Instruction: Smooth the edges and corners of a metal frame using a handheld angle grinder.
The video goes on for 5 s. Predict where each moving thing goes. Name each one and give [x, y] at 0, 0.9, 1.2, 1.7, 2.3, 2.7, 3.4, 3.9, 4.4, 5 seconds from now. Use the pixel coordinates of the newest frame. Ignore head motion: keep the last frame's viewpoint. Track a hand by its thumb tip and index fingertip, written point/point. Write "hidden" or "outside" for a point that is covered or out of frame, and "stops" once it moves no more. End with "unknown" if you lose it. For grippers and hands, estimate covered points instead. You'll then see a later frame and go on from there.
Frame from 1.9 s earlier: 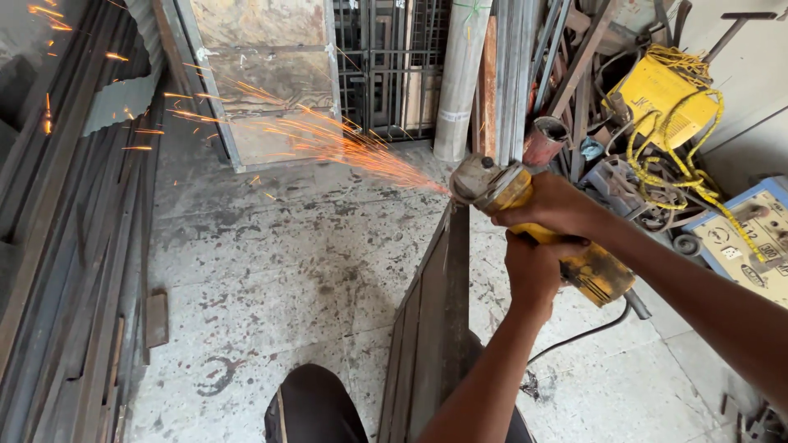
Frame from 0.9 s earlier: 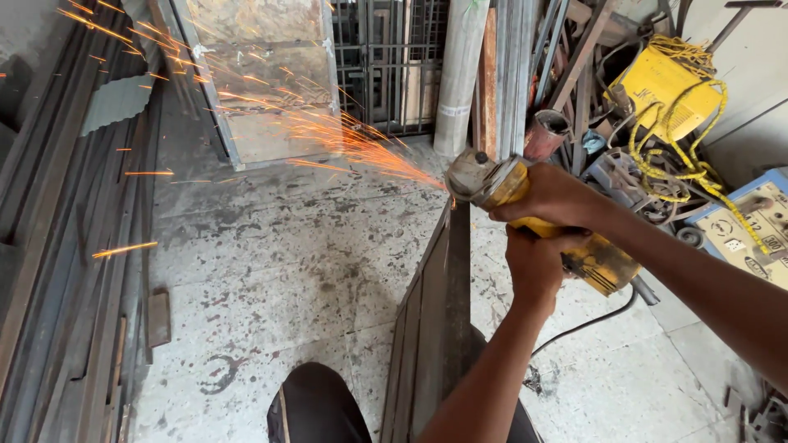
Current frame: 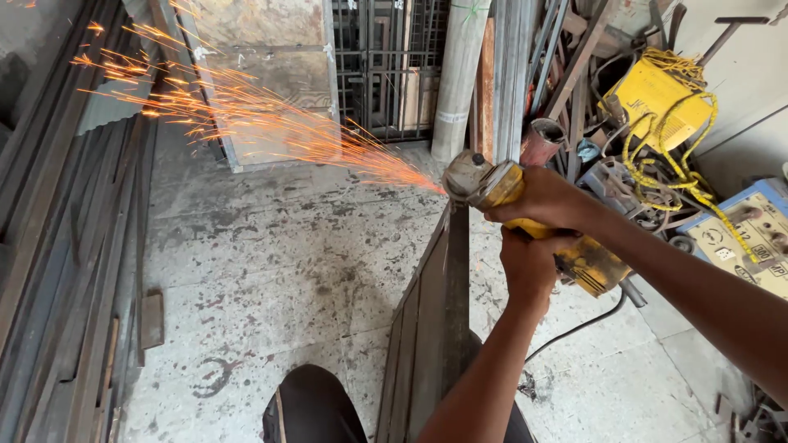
yellow angle grinder: [537, 220] [564, 214] [588, 230] [571, 228] [576, 231] [578, 233] [568, 231] [571, 230] [574, 231] [547, 223]
left hand: [578, 236]/[540, 216] [596, 221]/[564, 210] [594, 222]/[604, 225] [577, 220]/[594, 222] [579, 223]/[593, 218] [578, 222]/[595, 220] [573, 222]/[589, 219] [577, 221]/[589, 220] [581, 221]/[590, 214] [566, 226]/[550, 212]
right hand: [493, 222]/[496, 196] [514, 201]/[516, 196] [528, 208]/[522, 209] [505, 216]/[506, 211] [508, 217]/[506, 210] [512, 218]/[511, 212] [507, 218]/[503, 210] [508, 215]/[502, 209] [512, 213]/[506, 209] [499, 219]/[511, 207]

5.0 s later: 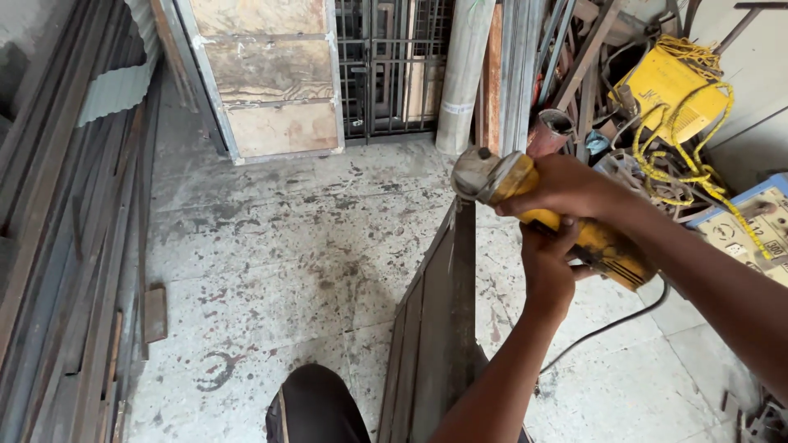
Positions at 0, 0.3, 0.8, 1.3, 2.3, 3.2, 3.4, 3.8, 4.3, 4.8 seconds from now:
left hand: [574, 220]/[557, 206] [561, 216]/[543, 203] [563, 218]/[540, 201] [561, 216]/[539, 202] [562, 215]/[537, 202] [565, 211]/[553, 202] [566, 209]/[557, 205] stops

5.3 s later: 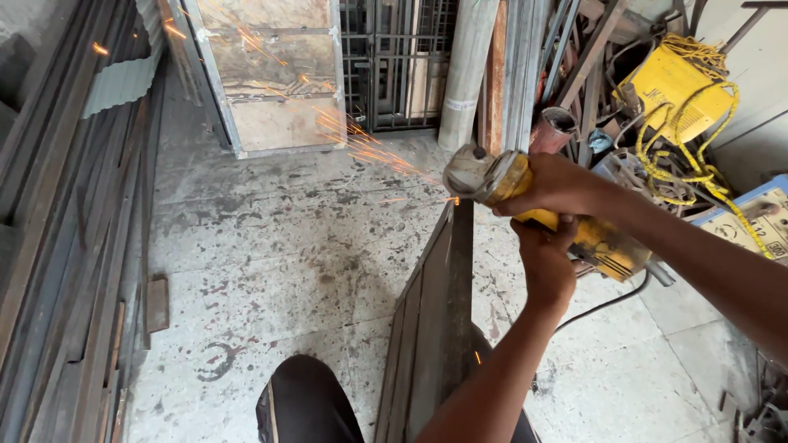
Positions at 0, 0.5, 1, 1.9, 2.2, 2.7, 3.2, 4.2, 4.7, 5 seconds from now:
yellow angle grinder: [547, 212] [549, 209] [551, 213] [550, 215] [546, 214] [588, 227] [590, 230] [482, 280] [478, 272] [479, 269]
dark metal frame with panel: [435, 326] [435, 326] [435, 326] [435, 326] [435, 326] [435, 326] [435, 326] [445, 302] [453, 295] [452, 292]
left hand: [573, 214]/[544, 202] [572, 213]/[543, 202] [575, 215]/[538, 202] [575, 216]/[539, 201] [561, 212]/[547, 201] [608, 230]/[580, 211] [601, 232]/[571, 211] [509, 333]/[485, 263] [497, 349]/[491, 275] [495, 346]/[490, 271]
right hand: [504, 216]/[508, 195] [504, 218]/[503, 195] [507, 218]/[508, 198] [504, 221]/[503, 202] [496, 209]/[514, 201] [532, 208]/[527, 204] [524, 215]/[522, 208] [493, 248]/[468, 257] [488, 241]/[462, 251] [485, 238]/[464, 249]

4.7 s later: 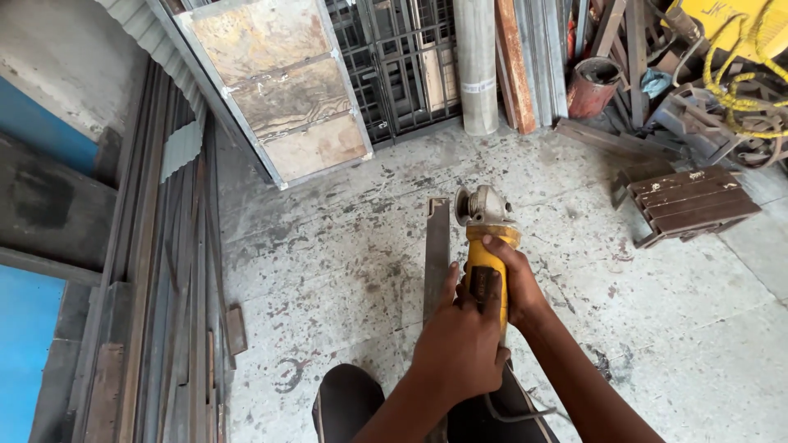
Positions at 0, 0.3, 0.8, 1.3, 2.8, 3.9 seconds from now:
yellow angle grinder: [488, 271] [487, 267] [485, 267] [517, 264] [510, 251] [517, 214]
dark metal frame with panel: [435, 314] [433, 311] [430, 309] [433, 306] [427, 315] [417, 324]
left hand: [506, 357]/[492, 277] [503, 355]/[488, 274] [496, 357]/[487, 273] [508, 375]/[506, 288] [511, 361]/[477, 319] [545, 365]/[514, 263]
right hand: [491, 238]/[470, 250] [486, 236]/[472, 247] [483, 236]/[469, 246] [499, 219]/[487, 236] [486, 227]/[494, 221] [467, 215]/[481, 197]

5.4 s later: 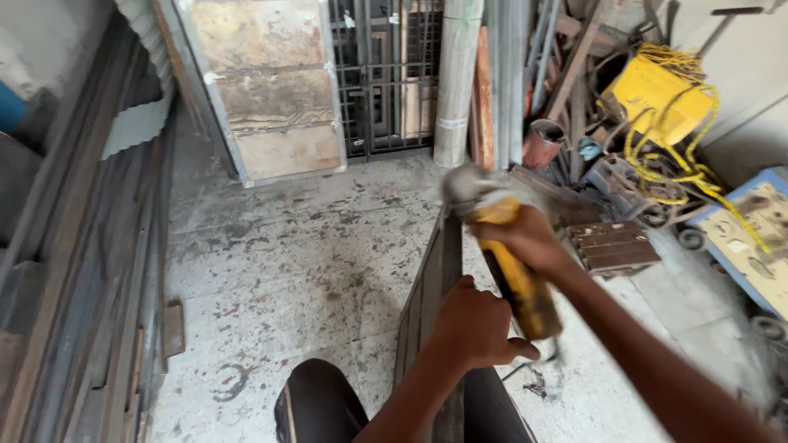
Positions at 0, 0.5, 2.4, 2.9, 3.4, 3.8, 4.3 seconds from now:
yellow angle grinder: [505, 252] [569, 295] outside outside [554, 437] stops
dark metal frame with panel: [431, 326] [436, 322] hidden hidden [366, 336] [375, 326] [403, 336]
left hand: [536, 364]/[497, 316] [495, 362]/[498, 332] unknown
right hand: [480, 238]/[483, 220] [597, 265]/[579, 260] outside outside [560, 346]/[555, 341] outside/[364, 420] outside/[379, 429]

